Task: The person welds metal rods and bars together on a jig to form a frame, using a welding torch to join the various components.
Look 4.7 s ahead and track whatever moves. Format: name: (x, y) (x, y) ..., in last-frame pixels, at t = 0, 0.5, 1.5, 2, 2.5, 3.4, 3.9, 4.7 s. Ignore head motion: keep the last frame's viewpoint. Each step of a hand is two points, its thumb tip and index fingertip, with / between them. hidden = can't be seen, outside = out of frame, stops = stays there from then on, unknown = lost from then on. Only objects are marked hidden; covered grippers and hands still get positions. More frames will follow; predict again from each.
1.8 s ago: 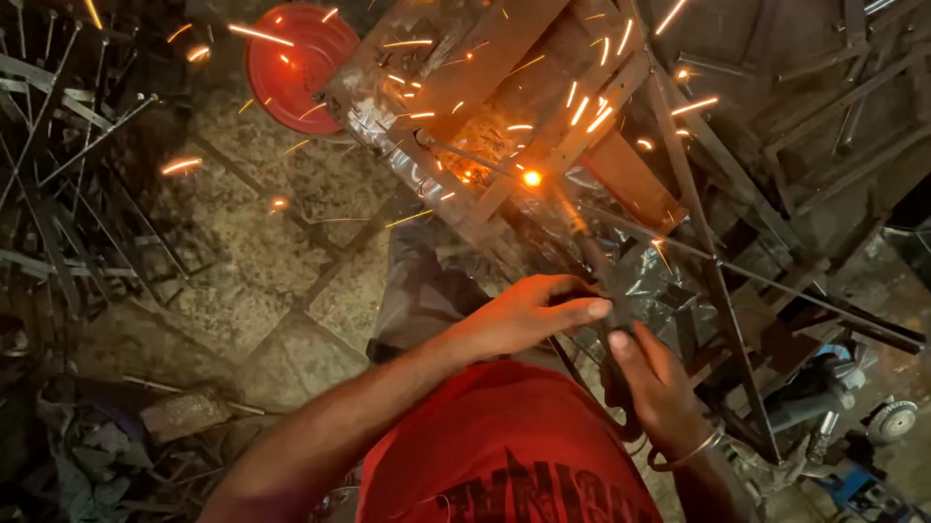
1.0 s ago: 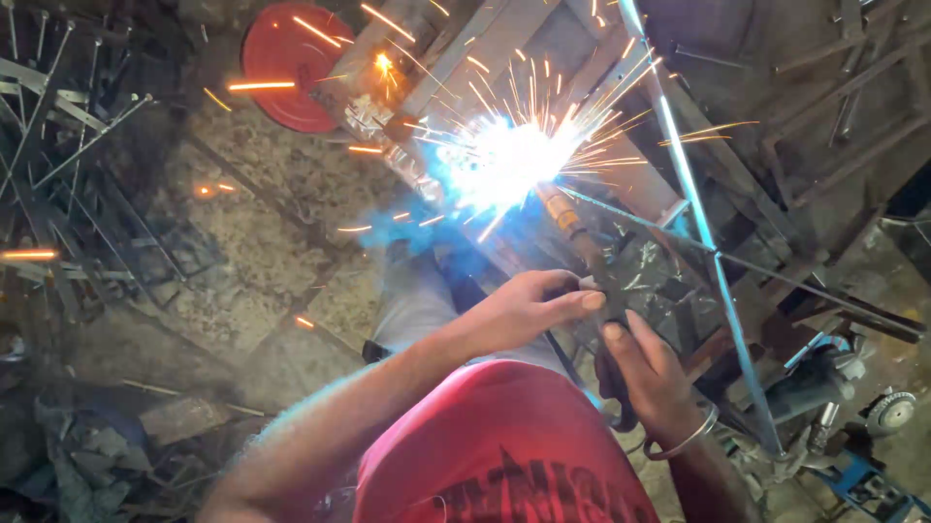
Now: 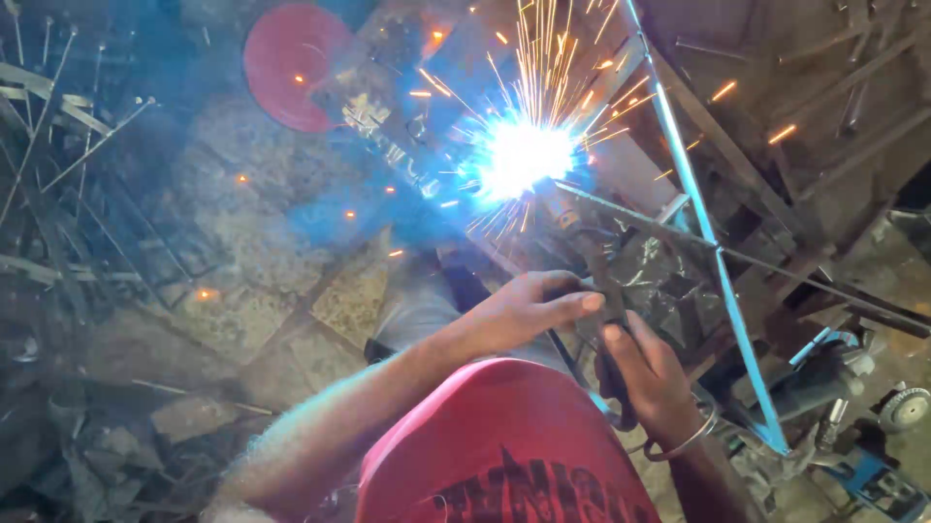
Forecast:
welding torch: (604, 283) (609, 288) (601, 283) (601, 283) (602, 277) (621, 262) (607, 250) (608, 251)
left hand: (595, 303)/(595, 304) (597, 304)/(597, 302) (591, 302)/(593, 303) (592, 305)/(597, 299) (594, 299)/(594, 294) (556, 188)/(504, 182) (596, 244)/(548, 236) (611, 244)/(523, 230)
right hand: (613, 328)/(597, 334) (618, 328)/(600, 337) (613, 329)/(599, 333) (611, 329)/(589, 325) (611, 319)/(592, 307) (622, 311)/(602, 317) (606, 301)/(590, 309) (605, 300)/(586, 301)

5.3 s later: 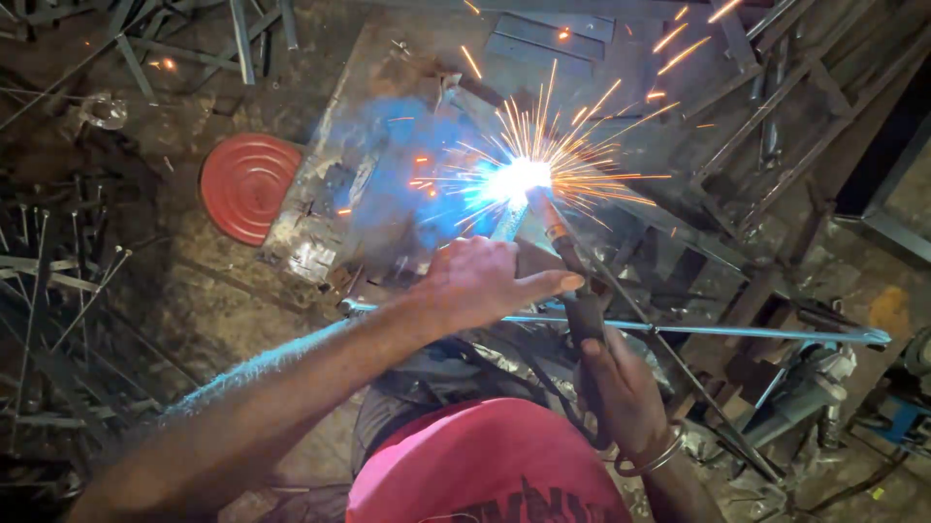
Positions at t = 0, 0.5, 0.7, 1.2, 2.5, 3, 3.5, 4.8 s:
welding torch: (580, 292) (580, 291) (581, 292) (574, 288) (576, 294) (571, 294) (576, 299) (812, 290)
left hand: (575, 291)/(522, 284) (571, 288)/(498, 272) (573, 289)/(498, 286) (567, 280)/(496, 266) (567, 291)/(492, 282) (566, 293)/(515, 271) (567, 294)/(489, 285) (552, 323)/(534, 275)
right hand: (592, 340)/(576, 341) (589, 340)/(578, 329) (591, 338)/(578, 342) (584, 339)/(569, 339) (587, 339)/(572, 345) (577, 335)/(564, 349) (584, 344)/(568, 348) (793, 298)/(796, 300)

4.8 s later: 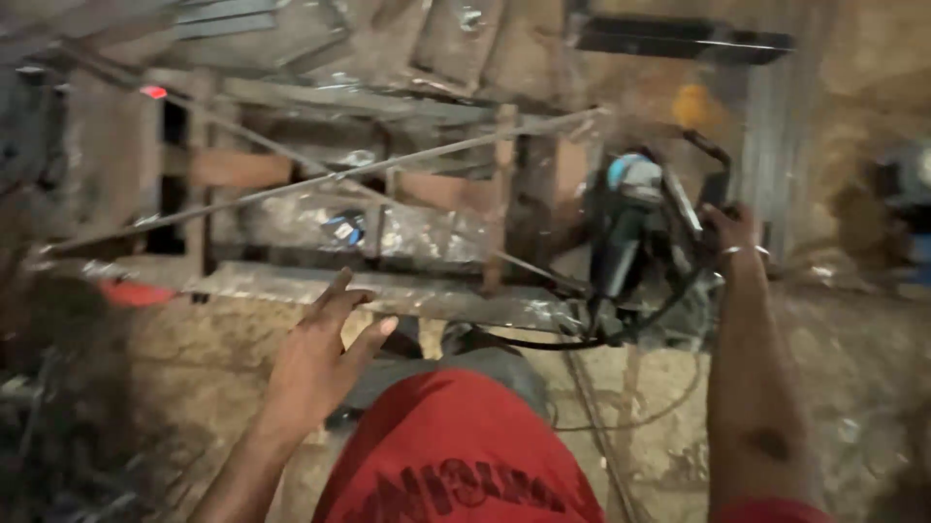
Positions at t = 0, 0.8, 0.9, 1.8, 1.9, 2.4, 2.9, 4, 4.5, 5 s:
welding torch: (716, 189) (699, 203) stops
short flat gray metal bar: (221, 28) (221, 28) (221, 28) (221, 28) (221, 28) outside outside (394, 240) (307, 277) (407, 281)
left hand: (388, 325)/(364, 289) (298, 278)/(290, 271) (259, 262)/(255, 252) (298, 46)/(295, 45) (297, 44)/(293, 43) (285, 63)/(286, 60) (258, 35)/(256, 35) (351, 274)/(366, 270) (401, 217)/(398, 217) (445, 233)/(446, 225)
right hand: (705, 204)/(714, 204) (614, 247)/(621, 237) (591, 250)/(597, 238) (490, 316)/(515, 302) (453, 289)/(477, 266) (421, 266)/(447, 242) (418, 259)/(437, 227) (469, 235)/(472, 225) (452, 234)/(455, 221) (466, 257)/(468, 240)

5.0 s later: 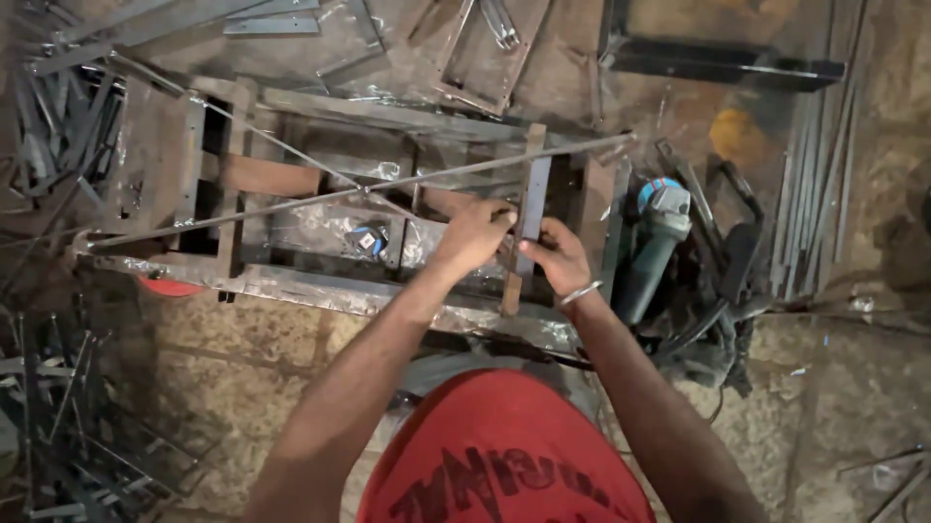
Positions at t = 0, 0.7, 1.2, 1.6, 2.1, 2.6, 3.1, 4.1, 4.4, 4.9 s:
left hand: (509, 214)/(508, 209) (517, 188)/(511, 190) (526, 182)/(519, 186) (527, 184)/(527, 190) (523, 189)/(523, 193) (522, 190)/(521, 193) (522, 190)/(521, 197) (550, 226)/(507, 212) (539, 223)/(505, 210) (539, 224)/(512, 202)
right hand: (522, 244)/(524, 228) (511, 243)/(520, 206) (508, 252)/(511, 233) (512, 272)/(516, 267) (512, 276)/(513, 273) (511, 276)/(512, 272) (510, 274)/(511, 274) (513, 279)/(505, 267) stops

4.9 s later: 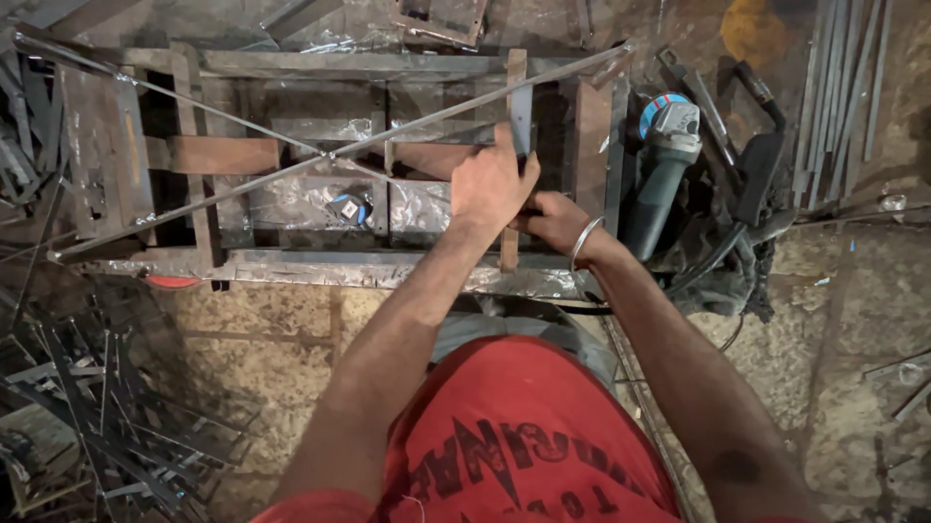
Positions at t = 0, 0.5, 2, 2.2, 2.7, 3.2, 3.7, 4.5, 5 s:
left hand: (533, 157)/(501, 136) (530, 154)/(497, 134) (537, 171)/(505, 159) (536, 174)/(506, 159) stops
right hand: (511, 224)/(504, 217) (545, 162)/(540, 162) (520, 105)/(523, 106) (520, 104)/(523, 106) (518, 103)/(521, 107) (518, 106)/(520, 109) stops

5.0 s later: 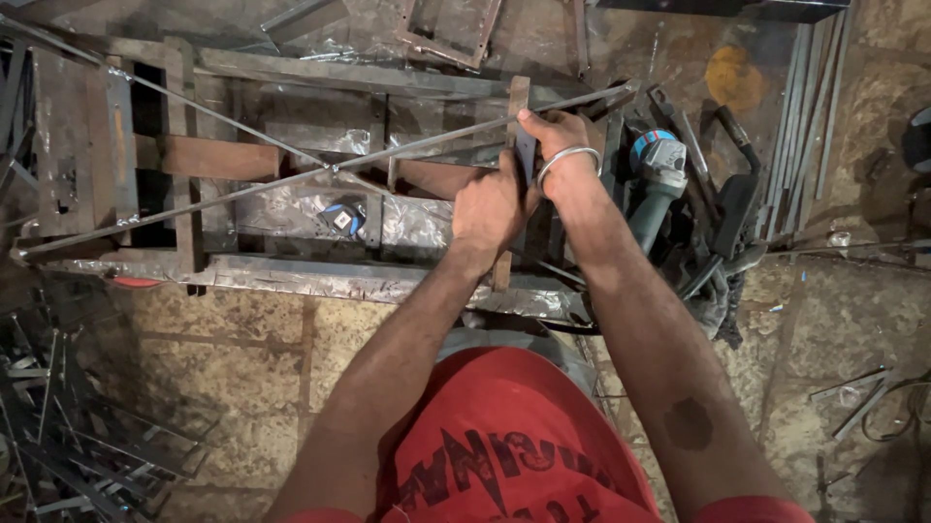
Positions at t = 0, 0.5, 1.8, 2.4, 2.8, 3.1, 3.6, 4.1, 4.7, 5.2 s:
right hand: (522, 112)/(522, 114) (524, 112)/(526, 118) (517, 120)/(525, 122) (532, 109)/(532, 118) (532, 113)/(533, 125) (530, 114)/(533, 125) (521, 118)/(526, 128) (516, 122)/(524, 128) (529, 108)/(528, 120) (711, 157)/(718, 160)

